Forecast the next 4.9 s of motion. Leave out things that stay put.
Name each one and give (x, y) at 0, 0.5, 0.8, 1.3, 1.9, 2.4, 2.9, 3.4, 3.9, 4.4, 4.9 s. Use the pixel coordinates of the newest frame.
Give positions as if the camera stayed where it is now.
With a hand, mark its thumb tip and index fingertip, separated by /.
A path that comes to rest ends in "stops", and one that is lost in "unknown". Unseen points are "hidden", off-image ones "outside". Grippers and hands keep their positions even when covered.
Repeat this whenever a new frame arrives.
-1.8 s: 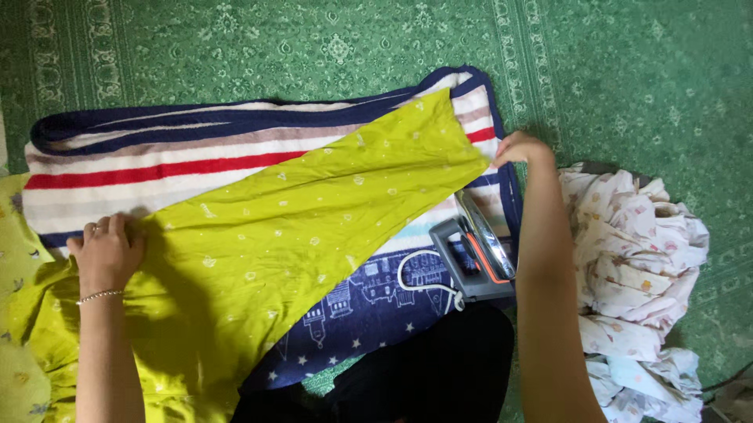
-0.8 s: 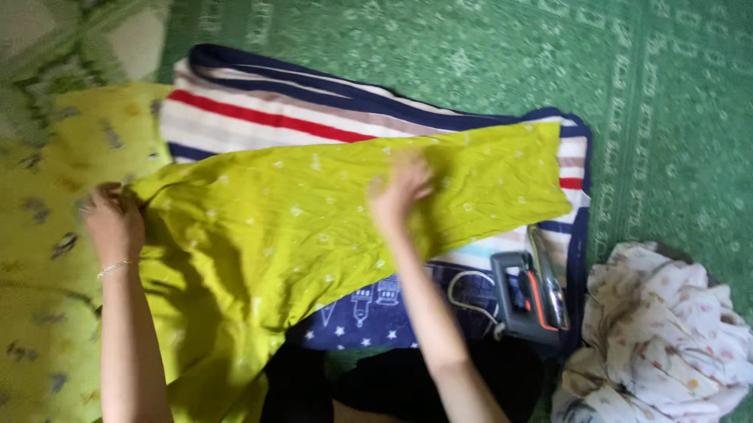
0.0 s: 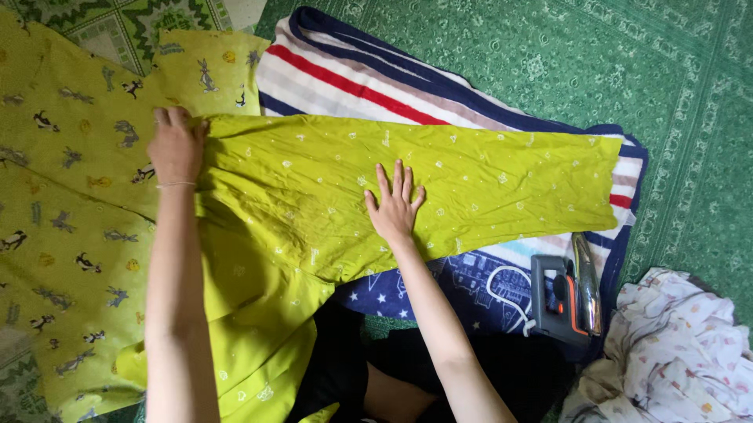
gray and orange electric iron: (567, 294) (567, 294) (567, 294) (567, 294) (572, 286) (584, 271) (443, 227) (491, 208) (414, 163) (460, 167) (493, 176)
left hand: (207, 124)/(181, 119) (303, 193)/(299, 158) (296, 155)/(293, 123) (354, 162)/(339, 128) (406, 215)/(383, 180) (356, 188)/(324, 157) (332, 182)/(308, 157) (314, 156)/(300, 128) (316, 152)/(287, 125) stops
right hand: (368, 193)/(379, 165) (393, 216)/(415, 184) (452, 176)/(482, 157) (477, 164)/(503, 141) (529, 271)/(545, 263) (593, 284)/(603, 276) (432, 196)/(450, 209) (486, 183)/(504, 204) (386, 145)/(413, 160) (444, 138)/(462, 159) (493, 144)/(506, 168)

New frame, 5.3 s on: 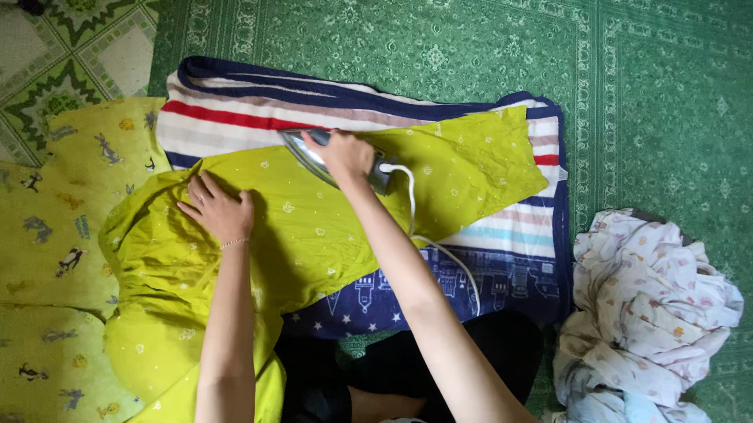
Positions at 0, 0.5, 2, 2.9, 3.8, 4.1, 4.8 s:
gray and orange electric iron: (332, 161) (420, 172) (398, 184) (281, 188) (416, 203) (336, 195) (342, 184)
left hand: (240, 194)/(201, 175) (266, 182)/(248, 154) (218, 182)/(200, 154) (209, 179)/(184, 157) (207, 177)/(180, 154) (201, 178)/(182, 156) (208, 178)/(185, 157)
right hand: (304, 137)/(335, 148) (411, 146)/(433, 163) (390, 163)/(416, 172) (251, 183)/(287, 173) (410, 189)/(428, 188) (314, 196)/(339, 182) (325, 172)/(348, 173)

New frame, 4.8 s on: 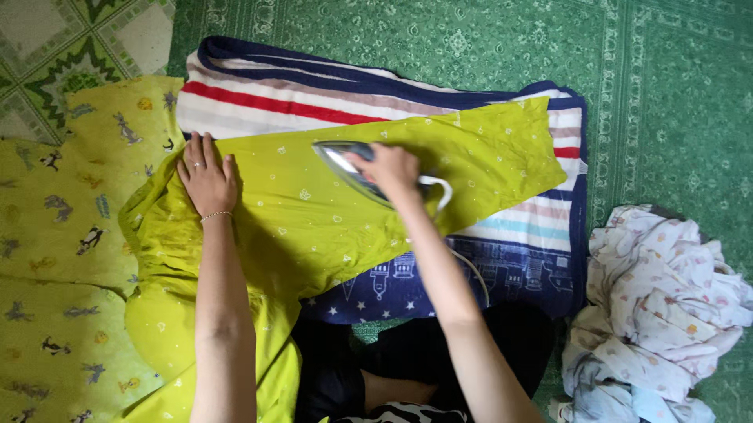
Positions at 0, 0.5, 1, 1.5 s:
gray and orange electric iron: (365, 172) (439, 185) (310, 153) (405, 168)
right hand: (346, 157)/(369, 159) (434, 168)/(453, 171) (284, 146)/(316, 138) (396, 148)/(418, 152)

